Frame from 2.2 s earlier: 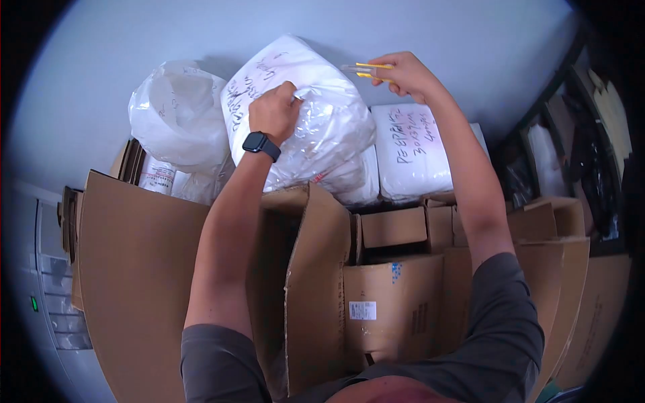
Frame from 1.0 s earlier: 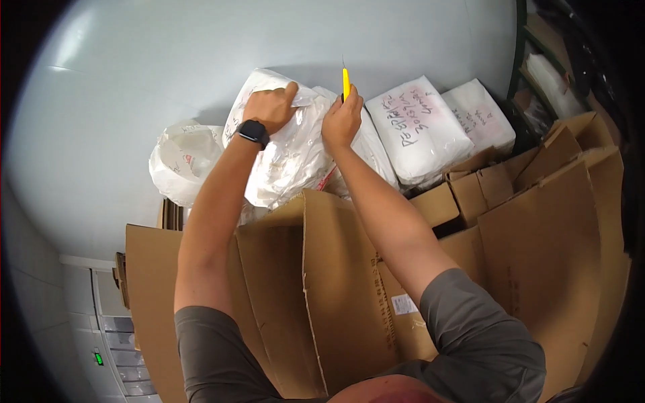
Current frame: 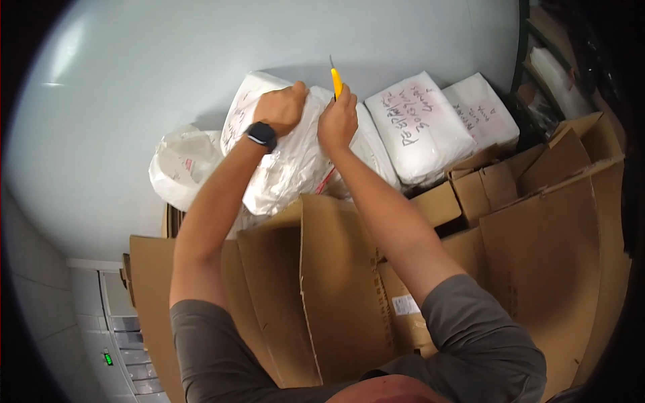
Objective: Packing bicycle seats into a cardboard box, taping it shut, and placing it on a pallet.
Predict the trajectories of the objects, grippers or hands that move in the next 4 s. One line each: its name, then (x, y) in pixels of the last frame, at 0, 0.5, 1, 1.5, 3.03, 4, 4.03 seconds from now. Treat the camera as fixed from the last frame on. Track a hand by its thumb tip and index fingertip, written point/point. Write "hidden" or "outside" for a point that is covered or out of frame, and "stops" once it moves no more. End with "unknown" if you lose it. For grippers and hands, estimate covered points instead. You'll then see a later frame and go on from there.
yellow utility knife: (337, 83) (337, 81) (326, 84) (332, 136) (331, 103) (332, 87) (329, 78)
white plastic-wrapped bundle: (282, 143) (287, 143) (289, 140) (275, 143) (268, 147) stops
left hand: (304, 94)/(296, 93) (289, 78)/(280, 84) (285, 86)/(275, 97) (282, 81)/(272, 95) (293, 107)/(293, 98) (276, 88)/(275, 87) (277, 86)/(275, 83)
right hand: (335, 100)/(348, 85) (334, 96)/(345, 77) (320, 82)/(318, 79) (326, 150)/(330, 133) (320, 122)/(340, 102) (325, 115)/(342, 102) (317, 98)/(335, 92)

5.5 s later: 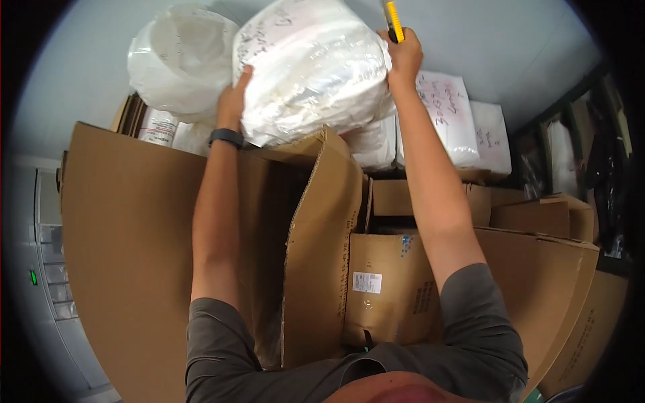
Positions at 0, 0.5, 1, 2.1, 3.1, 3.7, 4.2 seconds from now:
yellow utility knife: (394, 22) (430, 59) hidden (379, 23) (476, 172) (420, 298) (438, 281)
white plastic-wrapped bundle: (310, 71) (332, 86) (314, 91) (338, 73) (409, 193) (418, 256) (409, 269)
large open cardboard box: (287, 247) (287, 247) (287, 247) (278, 255) (265, 246) stops
left hand: (251, 68)/(250, 82) (281, 78)/(254, 70) (267, 63)/(270, 48) (290, 183)/(274, 150) (384, 151)/(336, 135) (393, 219)/(377, 213) (379, 237)/(361, 221)
right hand: (382, 35)/(393, 40) (412, 68)/(405, 65) (407, 47)/(403, 48) (379, 41)/(401, 40) (462, 175)/(466, 169) (417, 295)/(425, 286) (422, 295)/(427, 285)

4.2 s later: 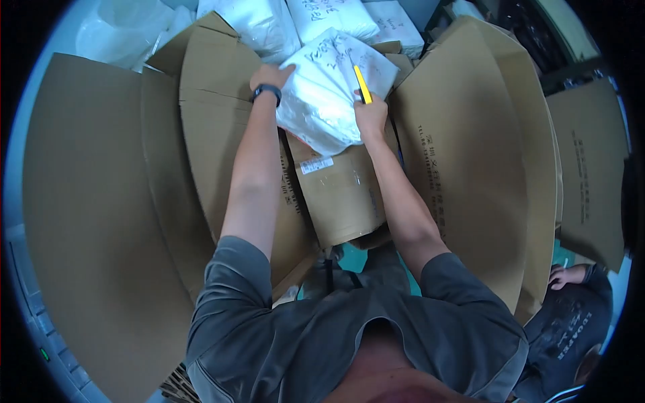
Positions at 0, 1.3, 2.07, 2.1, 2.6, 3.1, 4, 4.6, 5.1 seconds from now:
yellow utility knife: (362, 85) (381, 74) (386, 61) (382, 60) (415, 83) (527, 130) outside outside outside
white plastic-wrapped bundle: (333, 91) (327, 108) (339, 104) (338, 105) (346, 129) (346, 243) (326, 369) (328, 351) (344, 363)
left hand: (294, 71)/(279, 74) (292, 86)/(297, 97) (294, 88)/(282, 93) (291, 88)/(281, 93) (283, 140)/(290, 153) (197, 190)/(201, 239) (347, 292)/(318, 285) (395, 322)/(374, 302) (422, 338)/(399, 327)
right hand: (355, 106)/(355, 97) (377, 76)/(379, 81) (380, 66)/(381, 66) (376, 65)/(378, 65) (394, 88)/(402, 90) (484, 153)/(490, 126) outside outside outside

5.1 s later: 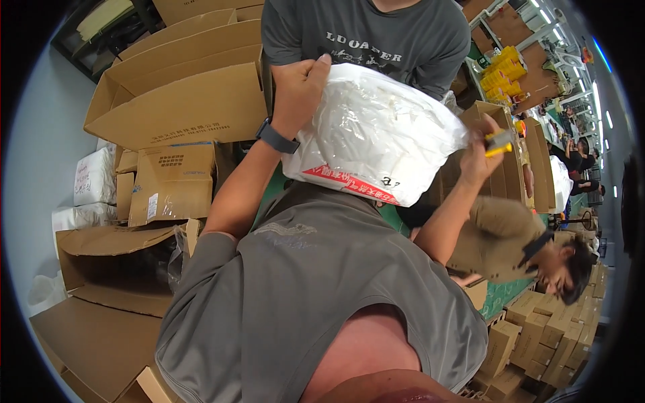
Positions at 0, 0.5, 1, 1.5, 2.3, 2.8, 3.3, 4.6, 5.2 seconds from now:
yellow utility knife: (498, 144) (478, 270) (446, 316) (421, 270) (439, 350) (490, 327) (481, 274) (478, 270) (503, 293)
white plastic-wrapped bundle: (375, 133) (462, 88) outside outside outside outside hidden hidden hidden
bundle of flattened cardboard boxes: hidden hidden (451, 300) (451, 300) (451, 300) (451, 300) (451, 300) (490, 287) (491, 273)
left hand: (327, 57)/(327, 83) (441, 35)/(428, 44) (499, 182)/(481, 178) (369, 216)/(363, 206) (424, 289)/(427, 282) (484, 331)/(478, 329) (479, 282)/(477, 279) (476, 274)/(472, 271) (501, 297)/(495, 298)
right hand: (477, 132)/(486, 119) (442, 241)/(466, 233) (414, 299)/(432, 292) (398, 275)/(412, 252) (425, 349)/(427, 346) (476, 336)/(482, 335) (427, 347)/(423, 349) (479, 305)/(479, 309) (486, 323)/(485, 321)

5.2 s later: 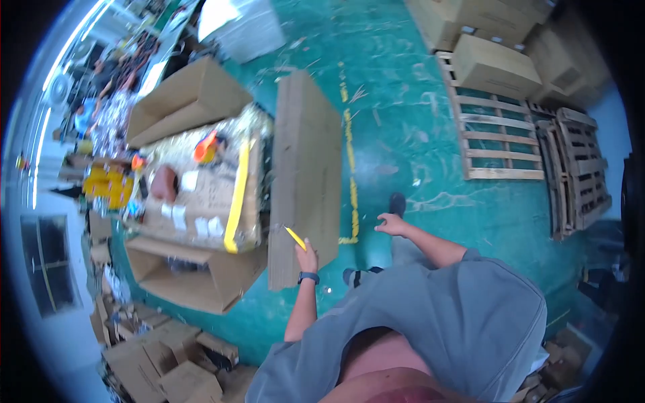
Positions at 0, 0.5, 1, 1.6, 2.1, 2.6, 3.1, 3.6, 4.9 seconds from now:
yellow utility knife: (296, 239) (362, 72) outside (160, 80) (139, 139) stops
brown bicycle seat: hidden hidden hidden hidden (128, 77) (128, 77) (128, 77) (129, 57) (139, 52)
left hand: (306, 238)/(310, 245) (367, 90)/(363, 92) outside (167, 78)/(169, 80) (153, 144)/(153, 152) (139, 86)/(142, 89) (134, 77)/(135, 85) (131, 58)/(135, 61) (144, 92)/(148, 96)
right hand: (377, 231)/(381, 217) (383, 82)/(377, 86) outside/(322, 4) outside/(213, 3) (178, 43)/(179, 45) (152, 69)/(156, 67) (157, 54)/(164, 46) (144, 44)/(146, 39) (131, 79)/(132, 76)

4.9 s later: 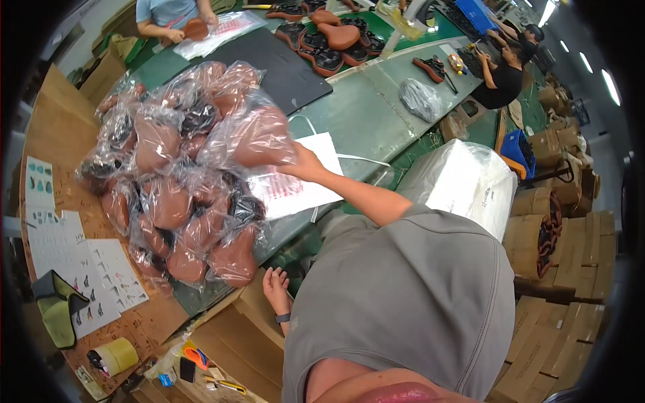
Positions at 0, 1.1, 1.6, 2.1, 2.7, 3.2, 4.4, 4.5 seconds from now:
brown bicycle seat in clear bag: (257, 136) (353, 139) (353, 139) (345, 136) (314, 145) (301, 375) (309, 371) (324, 375)
brown bicycle seat in clear bag: hidden hidden hidden hidden hidden (200, 227) (292, 362) (305, 375)
left hand: (273, 272)/(271, 267) (343, 193)/(337, 194) (339, 175)/(333, 180) (355, 211)/(348, 212) (346, 248)/(315, 249) (318, 365)/(314, 357) (306, 350)/(305, 345) (336, 369)/(335, 366)
right hand: (281, 170)/(288, 141) (454, 97)/(449, 99) (413, 73)/(410, 76) (350, 138)/(367, 121) (336, 193)/(330, 173) (216, 216)/(208, 207) (272, 348)/(268, 347) (307, 372)/(304, 372)

